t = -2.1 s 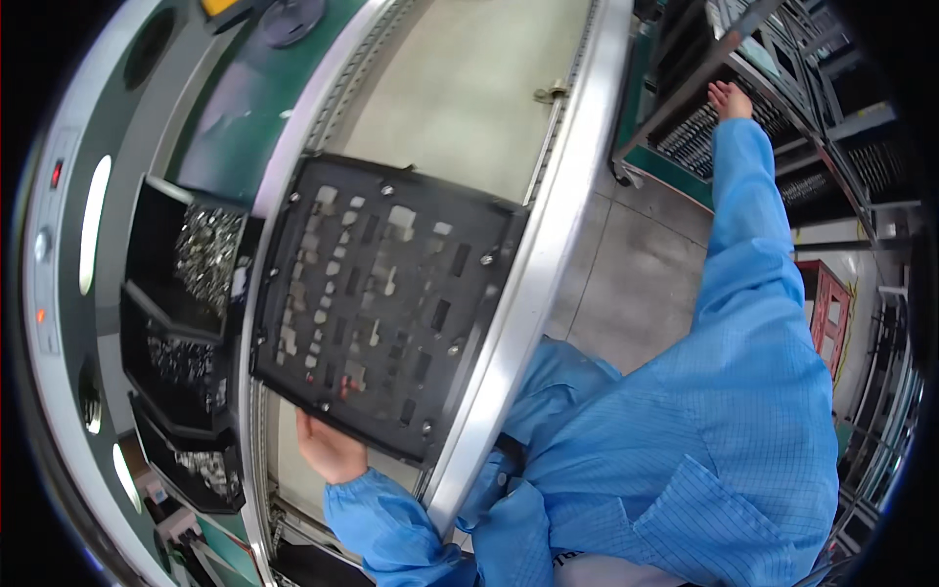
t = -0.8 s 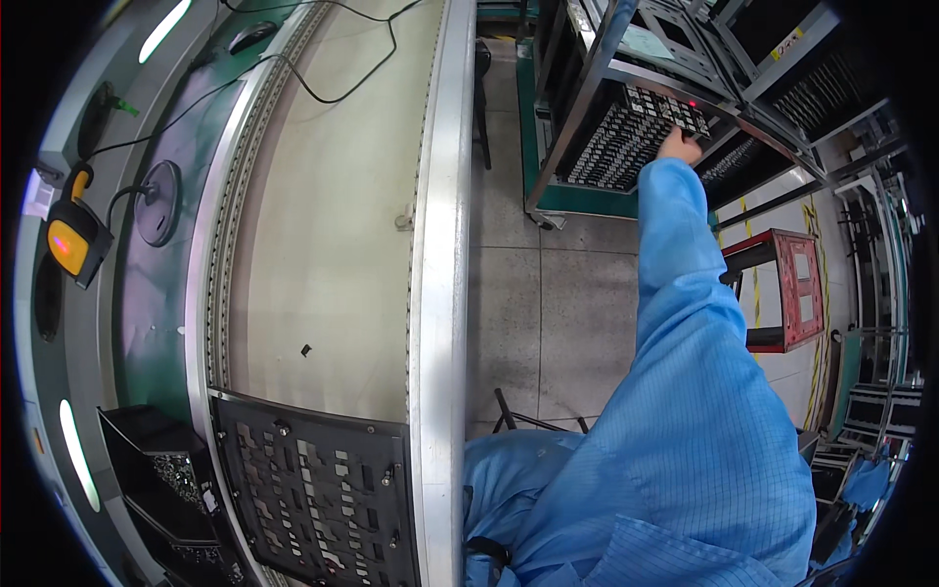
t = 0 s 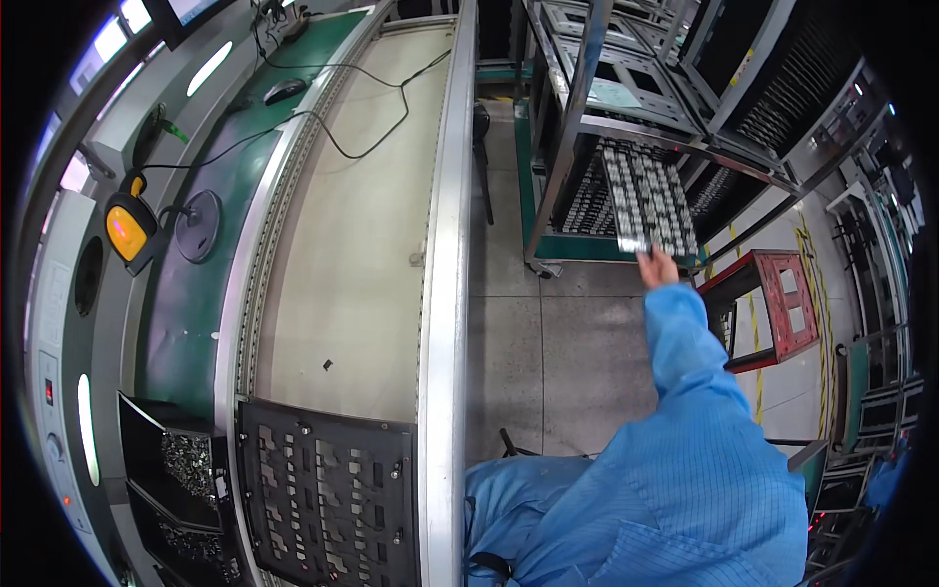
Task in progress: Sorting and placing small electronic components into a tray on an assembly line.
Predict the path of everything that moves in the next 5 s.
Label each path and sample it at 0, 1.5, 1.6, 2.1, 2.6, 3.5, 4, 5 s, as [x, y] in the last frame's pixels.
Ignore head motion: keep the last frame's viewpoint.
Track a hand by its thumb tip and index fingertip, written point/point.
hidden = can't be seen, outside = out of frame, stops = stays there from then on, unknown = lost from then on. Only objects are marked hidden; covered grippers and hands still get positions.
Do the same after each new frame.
black circuit board panel: [647, 200] [330, 515] [340, 515] [290, 311] [242, 335] [242, 255] [233, 238] [277, 518]
black slotted carrier tray: [329, 502] [328, 539] [328, 541] [348, 478] [349, 475] [349, 460] [354, 467] [349, 513]
left hand: [306, 585]/[304, 569] outside/[326, 576] outside/[326, 575] [360, 586]/[330, 563] [357, 583]/[328, 560] [357, 555]/[326, 535] [361, 563]/[330, 543] [374, 583]/[324, 561]
right hand: [649, 242]/[645, 236] [357, 464]/[334, 490] [362, 458]/[344, 487] [340, 352]/[333, 332] [287, 309]/[275, 308] [314, 244]/[284, 253] [302, 233]/[277, 241] [374, 517]/[324, 472]

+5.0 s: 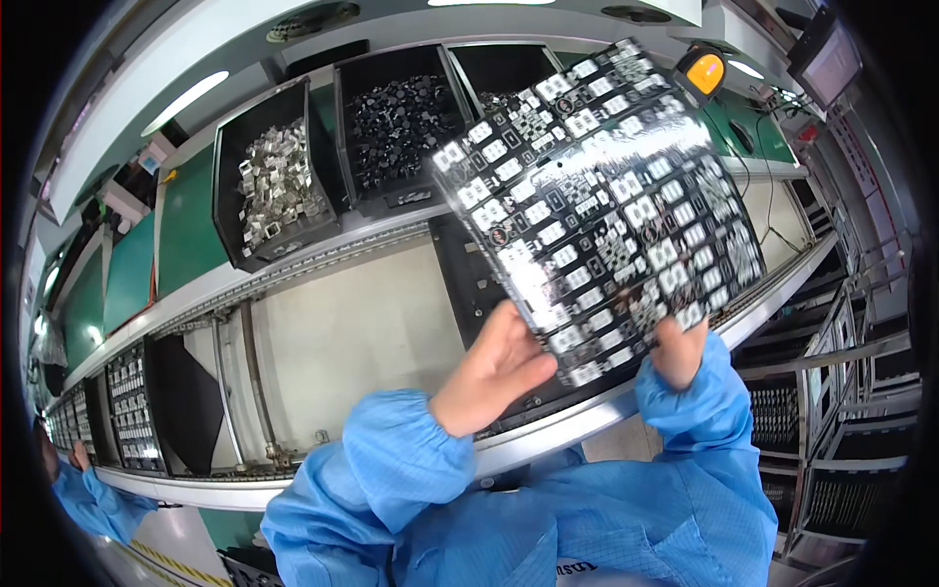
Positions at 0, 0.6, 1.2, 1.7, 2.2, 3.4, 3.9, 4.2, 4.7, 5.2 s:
black circuit board panel: [609, 213] [550, 355] [559, 292] [537, 299] [527, 303] [576, 294] [567, 296] stops
left hand: [542, 361]/[533, 285] [443, 306]/[481, 300] [410, 327]/[414, 280] [487, 394]/[497, 355] [487, 407]/[481, 360] [468, 423]/[469, 369] [469, 403]/[472, 364] [423, 260]/[438, 230] [428, 255]/[437, 240] [428, 255]/[432, 246]
right hand: [656, 325]/[662, 261] [645, 315]/[622, 274] [634, 298]/[635, 261] [624, 307]/[627, 268] [619, 323]/[614, 274] [619, 361]/[613, 335] [621, 364]/[625, 342] [614, 326]/[613, 306] [498, 235]/[492, 227] [490, 240]/[491, 234]

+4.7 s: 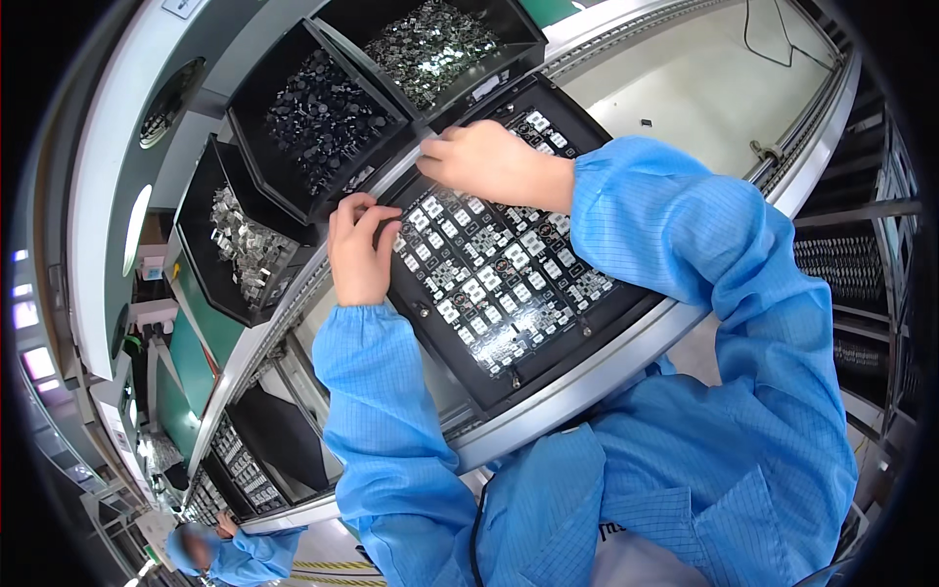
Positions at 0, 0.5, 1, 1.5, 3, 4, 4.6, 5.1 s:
small silver component: hidden hidden hidden hidden [439, 84] [452, 197] hidden hidden
small black round component: hidden hidden hidden hidden hidden [399, 208] [427, 204] [434, 206]
left hand: [394, 229]/[392, 211] [393, 229]/[390, 221] [391, 233]/[390, 221] [431, 335]/[373, 291] [323, 179]/[325, 175] [394, 223]/[389, 198] [418, 216]/[424, 192] [426, 215]/[430, 196]
right hand: [453, 173]/[443, 167] [448, 183]/[444, 177] [478, 167]/[463, 161] [518, 129]/[498, 114] [444, 77]/[435, 71] [467, 196]/[455, 189] [401, 81]/[388, 68] [432, 95]/[426, 93]

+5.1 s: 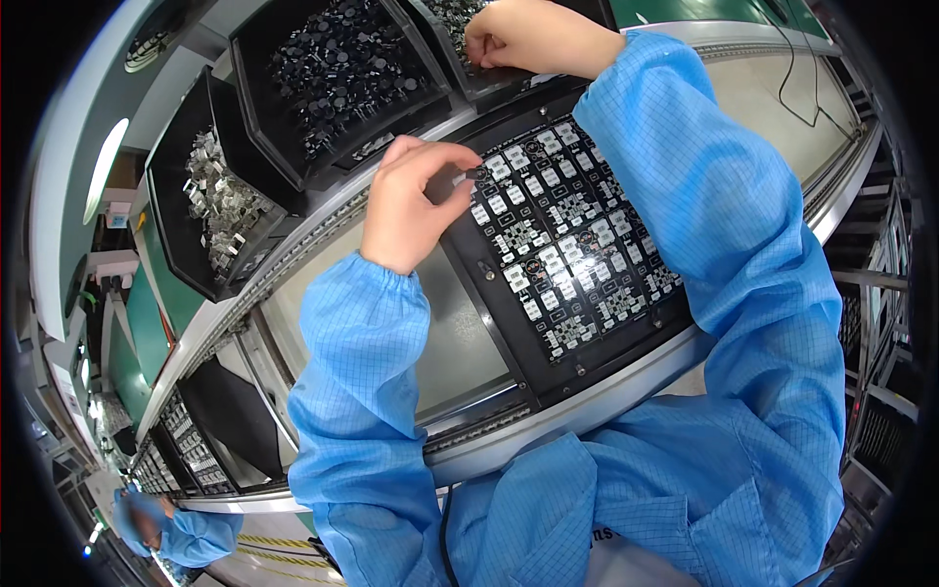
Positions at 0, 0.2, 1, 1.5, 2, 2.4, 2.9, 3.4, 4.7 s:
small silver component: hidden hidden [470, 49] [495, 67] [522, 268] [511, 280] hidden hidden hidden
small black round component: hidden hidden hidden hidden hidden hidden [425, 108] [499, 262] [505, 275]
left hand: [462, 181]/[474, 161] [463, 186]/[473, 169] [459, 182]/[482, 165] [358, 103]/[375, 58] [380, 94]/[373, 95] [418, 94]/[386, 104] [413, 127]/[416, 101] [490, 274]/[501, 250] [491, 301]/[501, 271]
right hand: [495, 57]/[486, 55] [493, 47]/[487, 47] [495, 39]/[482, 38] [522, 75]/[506, 66] [542, 267]/[530, 266] [531, 275]/[515, 274] [523, 97]/[500, 74] [507, 41]/[500, 36] outside

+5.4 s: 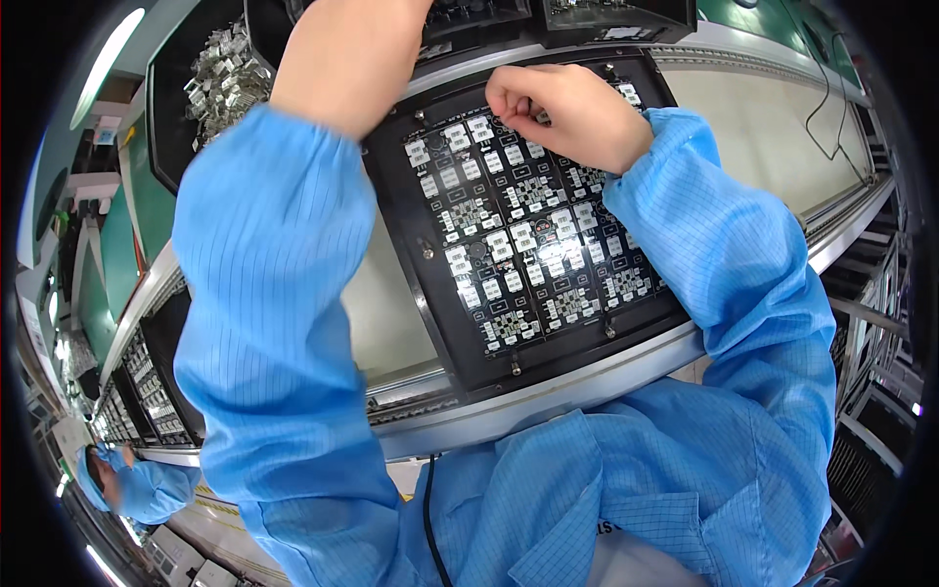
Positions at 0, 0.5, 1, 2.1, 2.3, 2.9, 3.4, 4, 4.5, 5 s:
small black round component: hidden hidden hidden hidden hidden hidden hidden hidden [498, 85] [502, 230]
left hand: [438, 17]/[444, 3] [424, 18]/[426, 17] [408, 24]/[420, 13] [479, 122]/[486, 104] [468, 127]/[483, 102] [482, 119]/[504, 96] [439, 1]/[433, 8] [441, 1]/[444, 3] [477, 93]/[479, 78] [493, 244]/[506, 217]
right hand: [524, 119]/[517, 106] [521, 122]/[517, 99] outside outside outside outside [550, 232]/[539, 233] [544, 234]/[531, 219] outside outside

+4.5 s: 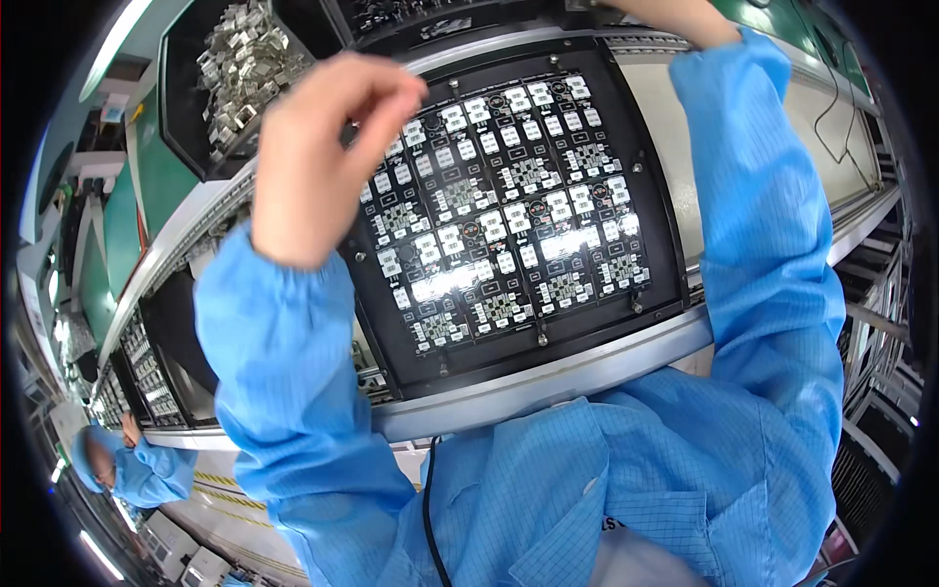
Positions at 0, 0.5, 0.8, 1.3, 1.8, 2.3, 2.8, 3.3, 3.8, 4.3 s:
small black round component: [423, 92] [441, 236] [449, 240] [455, 236] hidden hidden hidden hidden hidden hidden
small silver component: hidden hidden hidden hidden hidden [558, 94] [513, 102] hidden hidden hidden
small black round component: hidden hidden hidden hidden hidden hidden hidden hidden outside [508, 96]
left hand: [401, 103]/[403, 87] [433, 250]/[444, 223] [435, 249]/[445, 229] [438, 249]/[449, 229] [334, 244]/[290, 195] [423, 207]/[408, 134] [377, 34]/[383, 21] [356, 30]/[363, 20] [368, 1]/outside [492, 105]/[514, 81]
right hand: outside outside outside outside outside [576, 90]/[565, 87] [529, 106]/[512, 94] outside outside outside

